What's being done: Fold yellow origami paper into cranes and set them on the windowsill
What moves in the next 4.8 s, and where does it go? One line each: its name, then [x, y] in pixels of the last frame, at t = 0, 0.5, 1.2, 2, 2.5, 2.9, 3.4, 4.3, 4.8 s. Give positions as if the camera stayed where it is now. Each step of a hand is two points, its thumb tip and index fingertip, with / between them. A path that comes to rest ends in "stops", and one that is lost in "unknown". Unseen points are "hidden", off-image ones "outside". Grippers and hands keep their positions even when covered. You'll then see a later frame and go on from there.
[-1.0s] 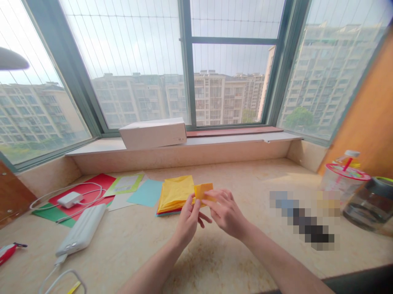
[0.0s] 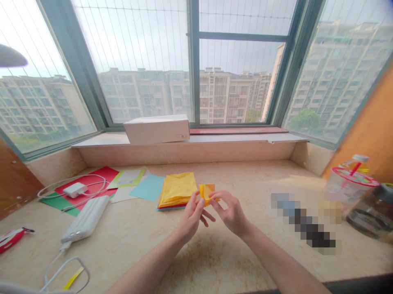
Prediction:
partly folded yellow origami paper: [207, 194] [206, 198] [209, 199] [209, 199] [207, 203] [210, 207] [212, 211] [209, 216] [207, 210]
left hand: [205, 200]/[205, 193] [206, 201]/[205, 193] [205, 202]/[207, 193] [205, 202]/[207, 194] [205, 197]/[210, 197] [211, 205]/[214, 204] [212, 207]/[208, 217] [211, 205]/[211, 211] [206, 200]/[206, 201]
right hand: [213, 201]/[211, 202] [214, 202]/[212, 200] [220, 197]/[216, 193] [219, 193]/[219, 191] [217, 201]/[213, 199] [215, 205]/[213, 199] [215, 203]/[215, 201] [214, 200]/[214, 192] [211, 203]/[209, 198]

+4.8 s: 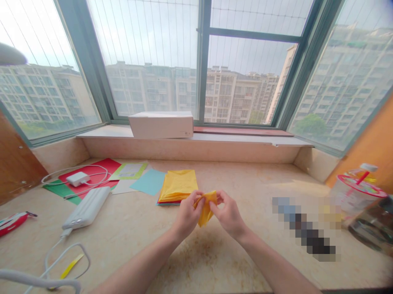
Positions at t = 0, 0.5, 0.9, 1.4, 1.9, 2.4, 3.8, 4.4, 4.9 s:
partly folded yellow origami paper: [206, 207] [207, 206] [204, 202] [203, 205] [201, 201] [207, 196] [212, 191] [207, 198] [206, 199]
left hand: [207, 198]/[207, 199] [205, 195]/[204, 211] [200, 191]/[205, 206] [206, 197]/[206, 197] [204, 195]/[206, 191] [202, 194]/[206, 192] [203, 194]/[203, 195] [197, 196]/[196, 200] [192, 203]/[190, 210]
right hand: [211, 201]/[210, 196] [213, 200]/[208, 195] [210, 205]/[205, 191] [210, 207]/[202, 194] [210, 204]/[203, 193] [214, 197]/[208, 191] [216, 191]/[216, 181] [215, 197]/[213, 195] [214, 199]/[211, 195]

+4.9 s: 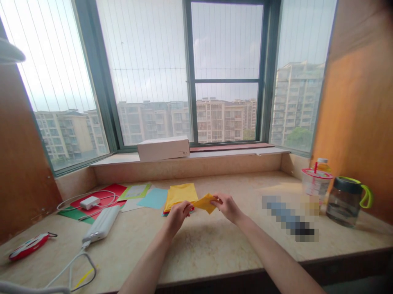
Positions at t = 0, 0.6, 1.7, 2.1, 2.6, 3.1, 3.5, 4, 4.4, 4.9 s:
partly folded yellow origami paper: [205, 203] [203, 202] [200, 199] [201, 198] [206, 194] [208, 192] stops
left hand: [194, 206]/[193, 214] [190, 204]/[190, 211] [199, 196]/[198, 195] [199, 197]/[195, 193] [203, 200]/[206, 195] [205, 200]/[210, 201] [207, 201]/[211, 208] stops
right hand: [212, 203]/[209, 200] [214, 201]/[211, 201] [213, 206]/[203, 200] [211, 205]/[203, 201] [211, 199]/[211, 199] [212, 196]/[213, 198] [213, 195]/[214, 198] [213, 195]/[219, 186] [213, 193]/[217, 185] [212, 195]/[213, 193]

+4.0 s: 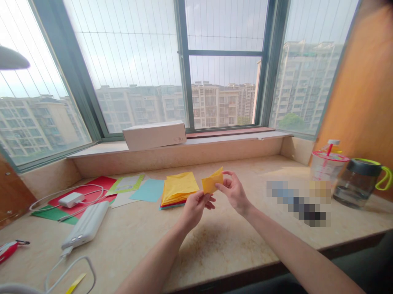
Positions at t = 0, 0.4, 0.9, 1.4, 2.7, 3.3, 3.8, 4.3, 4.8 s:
partly folded yellow origami paper: [212, 181] [212, 181] [212, 182] [215, 182] [212, 196] [213, 194] stops
right hand: [217, 184]/[222, 174] [217, 182]/[220, 172] [216, 184]/[216, 182] [216, 185]/[213, 184] [217, 197]/[211, 194] [218, 197]/[214, 197] [218, 194]/[214, 184] [218, 194]/[215, 193] [218, 190]/[215, 189]

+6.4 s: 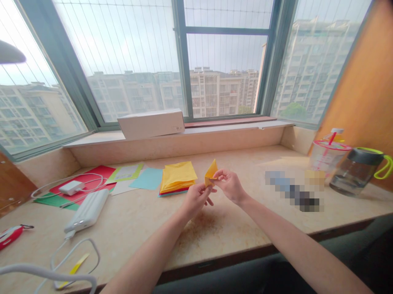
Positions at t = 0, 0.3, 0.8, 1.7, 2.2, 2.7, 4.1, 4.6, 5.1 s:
partly folded yellow origami paper: [211, 173] [204, 170] [206, 174] [206, 177] stops
left hand: [214, 186]/[216, 191] [210, 182]/[213, 187] [210, 181]/[216, 187] [205, 178]/[205, 182] [204, 177]/[207, 180] [212, 183]/[209, 181] [202, 178]/[207, 180] [207, 179]/[212, 177] [208, 182]/[212, 178]
right hand: [210, 179]/[213, 179] [210, 183]/[203, 178] [211, 179]/[214, 172] [212, 176]/[209, 176] [212, 175]/[210, 172] [212, 177]/[211, 180] [209, 189]/[203, 189] [211, 183]/[210, 185] [212, 183]/[209, 182]

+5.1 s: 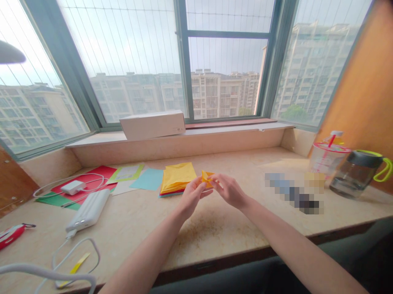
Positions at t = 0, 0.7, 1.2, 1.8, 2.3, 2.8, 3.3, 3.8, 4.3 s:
left hand: [209, 183]/[212, 179] [209, 188]/[208, 174] [212, 187]/[209, 173] [201, 180]/[204, 169] [208, 183]/[211, 176] [211, 186]/[212, 176] [215, 190]/[206, 169] [212, 187]/[210, 173] [209, 182]/[214, 187]

